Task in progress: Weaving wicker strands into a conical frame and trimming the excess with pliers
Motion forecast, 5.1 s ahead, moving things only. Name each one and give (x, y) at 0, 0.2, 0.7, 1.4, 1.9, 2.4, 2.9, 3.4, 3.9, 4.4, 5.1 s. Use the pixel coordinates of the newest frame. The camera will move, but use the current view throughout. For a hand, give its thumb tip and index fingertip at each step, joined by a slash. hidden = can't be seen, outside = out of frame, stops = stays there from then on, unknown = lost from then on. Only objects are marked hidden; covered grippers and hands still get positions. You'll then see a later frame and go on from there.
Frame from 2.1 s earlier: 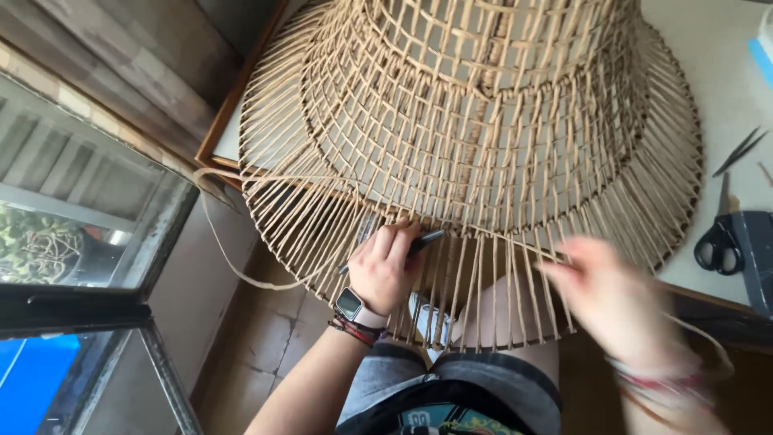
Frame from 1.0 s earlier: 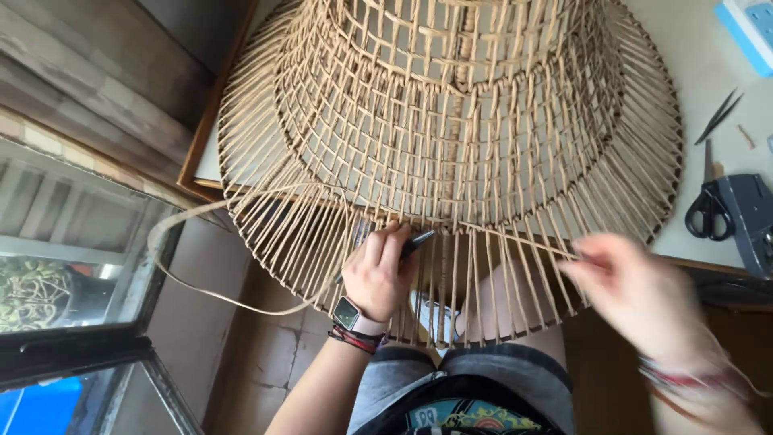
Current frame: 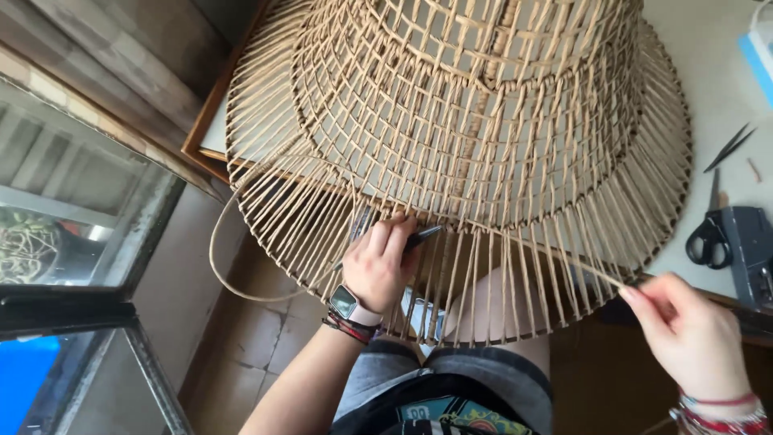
yellow and black needle-nose pliers: (408, 244) (410, 242) (409, 243) (282, 235) (224, 248) (394, 241) (389, 236) (363, 261) (379, 249) (430, 285) (395, 264)
long wicker strand: (519, 240) (476, 225) (495, 230) (474, 223) (491, 226) (490, 227) (530, 244) (491, 231) (492, 226) (495, 226) (502, 228)
left hand: (420, 238)/(413, 219) (422, 237)/(415, 220) (418, 240)/(415, 218) (300, 218)/(278, 207) (291, 225)/(318, 163) (412, 234)/(405, 205) (406, 234)/(404, 211) (366, 228)/(377, 198) (378, 228)/(384, 186) (433, 263)/(442, 222) (402, 243)/(414, 201)
right hand: (627, 297)/(645, 311) (482, 255)/(499, 226) (536, 273)/(547, 241) (500, 261)/(507, 240) (516, 234)/(537, 264) (526, 251)/(524, 234) (597, 267)/(626, 296) (510, 242)/(540, 262) (521, 233)/(557, 263) (520, 230)/(548, 263) (532, 230)/(550, 262)

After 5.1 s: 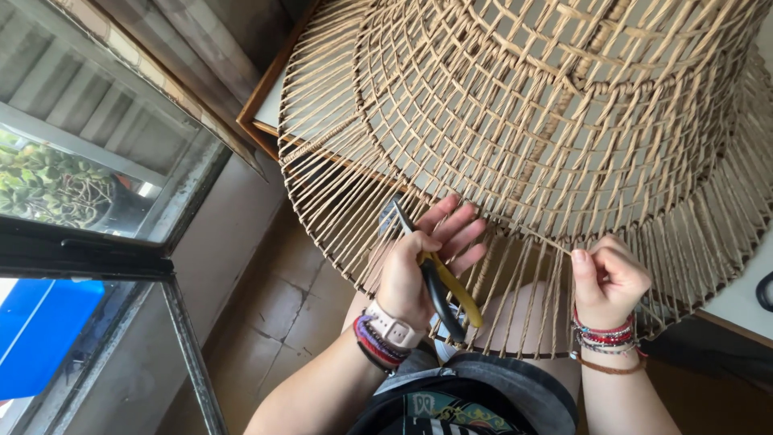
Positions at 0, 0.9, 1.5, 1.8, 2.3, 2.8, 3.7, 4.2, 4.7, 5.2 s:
conical woven wicker frame: (534, 135) (500, 126) (510, 124) (516, 130) stops
yellow and black needle-nose pliers: (429, 262) (356, 187) (359, 218) (454, 328) (366, 325) (265, 278) (276, 275) (319, 271) (419, 322) (409, 315)
long wicker strand: (546, 240) (491, 236) (489, 266) (520, 345) (464, 356) (436, 325) (435, 289) (399, 294) (455, 321) (446, 306)
left hand: (440, 242)/(456, 199) (366, 187)/(356, 140) (364, 212)/(368, 182) (489, 341)/(477, 325) (381, 336)/(387, 337) (289, 281)/(266, 285) (293, 264)/(273, 282) (334, 274)/(334, 249) (420, 330)/(441, 278) (419, 319)/(430, 301)
right hand: (579, 248)/(593, 284) (516, 278)/(525, 295) (553, 315)/(543, 320) (551, 365)/(555, 368) (571, 410)/(565, 398) (569, 387)/(576, 380) (582, 349)/(586, 341) (530, 337)/(531, 328) (471, 332)/(478, 327) (463, 326)/(469, 318)

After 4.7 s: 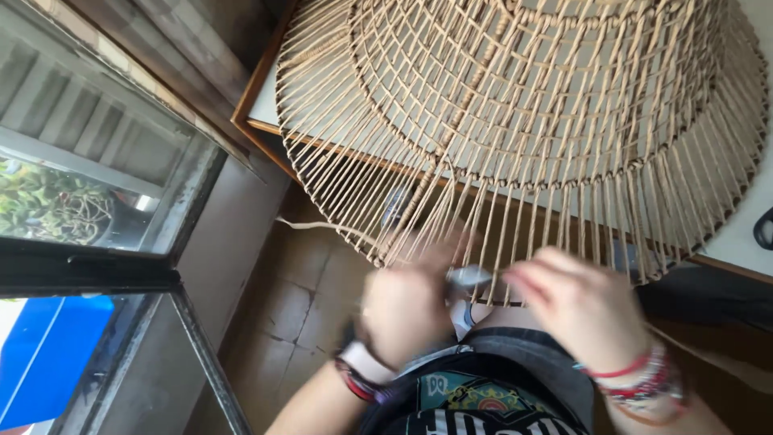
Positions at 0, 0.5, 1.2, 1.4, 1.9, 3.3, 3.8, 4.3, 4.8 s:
yellow and black needle-nose pliers: (454, 280) (443, 276) (454, 288) (464, 318) (441, 280) (523, 246) (545, 255) (531, 228) (640, 286)
long wicker strand: (489, 274) (478, 261) (484, 274) (480, 299) (457, 239) (456, 175) (397, 173) (392, 182) (532, 207)
left hand: (456, 288)/(470, 234) (453, 278)/(461, 260) (462, 283)/(470, 281) (470, 311)/(468, 321) (446, 228)/(465, 228) (460, 184)/(436, 153) (499, 177)/(486, 174) (502, 166)/(481, 171) (486, 208)/(476, 137)
right hand: (506, 282)/(511, 277) (499, 277)/(502, 269) (496, 280)/(503, 279) (501, 316)/(509, 321) (449, 352)/(441, 266) (531, 271)/(533, 257) (555, 295)/(522, 277) (549, 267)/(518, 262) (656, 321)/(668, 286)

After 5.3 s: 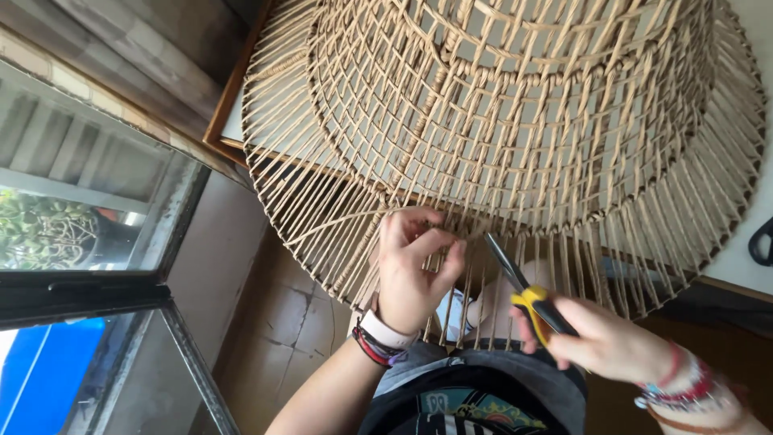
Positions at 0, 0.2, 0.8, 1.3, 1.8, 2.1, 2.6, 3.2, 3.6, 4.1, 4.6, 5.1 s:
yellow and black needle-nose pliers: (529, 297) (520, 283) (517, 272) (628, 302) (571, 306) (549, 281) (563, 280) (668, 300) (582, 286) (578, 269) (578, 267) (588, 273)
long wicker strand: (362, 214) (358, 214) (346, 217) (343, 223) (377, 214) (379, 211) (363, 210) (399, 205) (408, 208) (396, 209) (392, 209) (387, 210)
left hand: (463, 245)/(453, 242) (456, 234)/(445, 235) (447, 223)/(438, 220) (463, 253)/(433, 196) (499, 255)/(492, 261) (495, 227)/(479, 235) (504, 258)/(473, 201) (596, 299)/(592, 252) (523, 233)/(511, 246) (528, 226)/(514, 240) (501, 235)/(513, 237) (513, 264)/(503, 248)
right hand: (543, 333)/(514, 327) (539, 328)/(498, 312) (553, 321)/(501, 306) (644, 340)/(670, 325) (591, 349)/(551, 324) (568, 313)/(531, 313) (588, 300)/(592, 283) (674, 333)/(671, 301) (597, 320)/(574, 325) (613, 309)/(568, 309) (610, 304)/(574, 306) (617, 290)/(623, 278)

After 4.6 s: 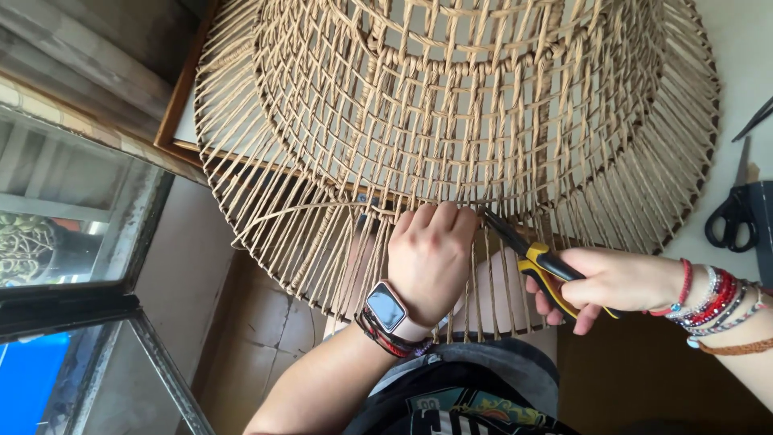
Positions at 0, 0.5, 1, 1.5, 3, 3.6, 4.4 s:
yellow and black needle-nose pliers: (534, 257) (546, 262) (631, 288) (400, 251) (321, 227) (318, 219) (319, 215)
long wicker strand: (344, 204) (345, 205) (355, 198) (337, 200) (343, 196) (343, 191) (347, 182)
left hand: (452, 227)/(465, 229) (467, 257)/(455, 241) (476, 289)/(486, 274) (406, 251)/(404, 230) (328, 225)/(309, 220) (329, 214)/(310, 222) (327, 213)/(311, 219)
right hand: (564, 294)/(532, 297) (574, 279)/(580, 267) (616, 320)/(613, 299) (510, 230)/(524, 217) (476, 258)/(497, 273) (484, 255)/(504, 275) (536, 280)/(555, 259)

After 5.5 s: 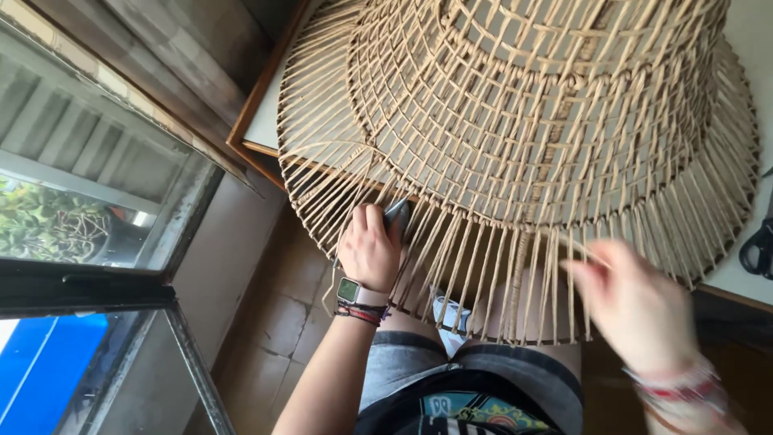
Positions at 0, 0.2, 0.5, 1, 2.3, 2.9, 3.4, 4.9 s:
long wicker strand: (393, 167) (390, 162) (404, 176) (389, 162) (408, 184) (410, 175) (401, 170) (406, 180)
left hand: (397, 224)/(380, 219) (397, 222)/(380, 219) (392, 213)/(377, 215) (394, 214)/(379, 216) (396, 214)/(378, 215) (395, 212)/(377, 213) stops
right hand: (568, 270)/(591, 256) (477, 230)/(494, 223) (602, 290)/(627, 303) (487, 221)/(508, 233) (588, 286)/(608, 295) (603, 285)/(619, 298) (551, 271)/(565, 286) (522, 260)/(536, 229)

